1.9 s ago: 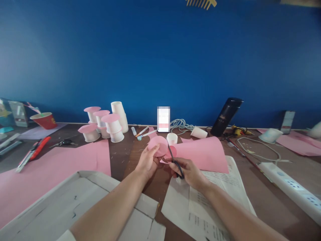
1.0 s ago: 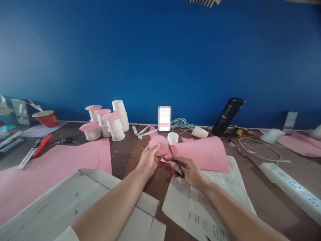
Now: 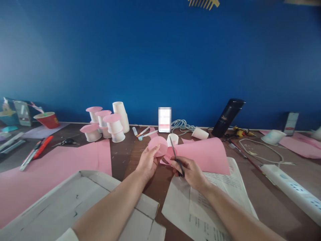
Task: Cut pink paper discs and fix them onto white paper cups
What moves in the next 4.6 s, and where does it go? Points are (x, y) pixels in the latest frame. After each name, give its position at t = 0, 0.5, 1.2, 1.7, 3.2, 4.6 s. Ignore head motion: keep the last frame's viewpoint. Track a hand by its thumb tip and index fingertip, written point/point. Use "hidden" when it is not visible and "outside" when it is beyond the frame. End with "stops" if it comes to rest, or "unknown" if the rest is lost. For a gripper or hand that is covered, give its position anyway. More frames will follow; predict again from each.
left hand: (160, 145)/(159, 143) (161, 145)/(159, 144) (162, 146)/(160, 146) (163, 145)/(162, 145) (164, 147)/(162, 144) (166, 151)/(167, 148)

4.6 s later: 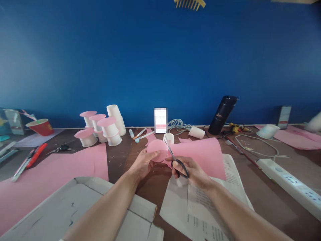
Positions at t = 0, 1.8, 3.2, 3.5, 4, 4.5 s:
left hand: (162, 151)/(163, 149) (161, 153)/(162, 152) (161, 150)/(162, 148) (161, 150)/(161, 149) (159, 148)/(159, 147) (156, 146)/(155, 145)

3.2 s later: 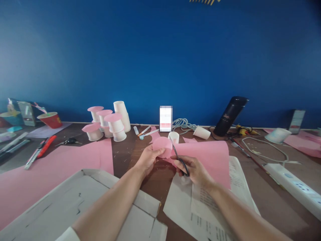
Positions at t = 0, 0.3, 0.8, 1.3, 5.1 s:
pink paper disc: (162, 147) (162, 147) (160, 146) (158, 144) (166, 142)
left hand: (167, 148)/(167, 146) (167, 148)/(167, 147) (164, 146)/(164, 144) (162, 144)/(161, 142) (161, 143)/(158, 144)
right hand: (175, 160)/(170, 159) (175, 160)/(170, 160) (175, 159)/(171, 159) (174, 160)/(171, 160) (172, 165)/(172, 170)

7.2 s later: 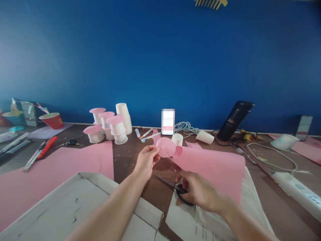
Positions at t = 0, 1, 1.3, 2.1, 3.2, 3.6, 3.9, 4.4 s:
pink paper disc: (166, 147) (171, 157) (178, 164) stops
curled pink paper sheet: (214, 168) (212, 157) stops
small light-blue adhesive roll: (143, 141) (143, 141) (143, 141) hidden (172, 159) stops
left hand: (161, 147)/(157, 148) (165, 155)/(162, 153) (156, 155)/(156, 150) (146, 141)/(141, 140) (172, 161)/(172, 156) stops
right hand: (184, 199)/(178, 186) (196, 156)/(204, 144) (185, 165)/(183, 154) (179, 173)/(172, 171) (180, 165)/(177, 161) (178, 166)/(174, 165) (182, 167)/(177, 161) (181, 173)/(172, 160)

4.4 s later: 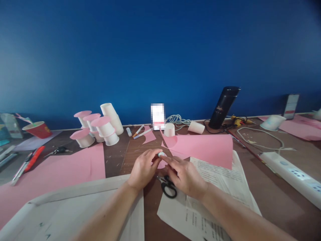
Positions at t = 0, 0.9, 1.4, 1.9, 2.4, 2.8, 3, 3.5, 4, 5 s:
small light-blue adhesive roll: (161, 155) (166, 161) (166, 163) (165, 163) (166, 162) (166, 164) (166, 163) (166, 163) (149, 156) hidden
left hand: (159, 157)/(163, 153) (165, 163)/(170, 158) (165, 165)/(170, 160) (166, 166)/(170, 162) (166, 165)/(170, 158) (168, 166)/(171, 160) (168, 167)/(171, 161) (169, 167)/(171, 161) (149, 158)/(151, 155) (153, 163)/(156, 164)
right hand: (169, 167)/(160, 155) (168, 160)/(165, 161) (166, 160)/(167, 164) (166, 160)/(167, 165) (168, 160)/(165, 162) (166, 161)/(169, 165) (167, 161)/(169, 166) (166, 162)/(167, 165) (173, 150)/(169, 156) (165, 162)/(163, 158)

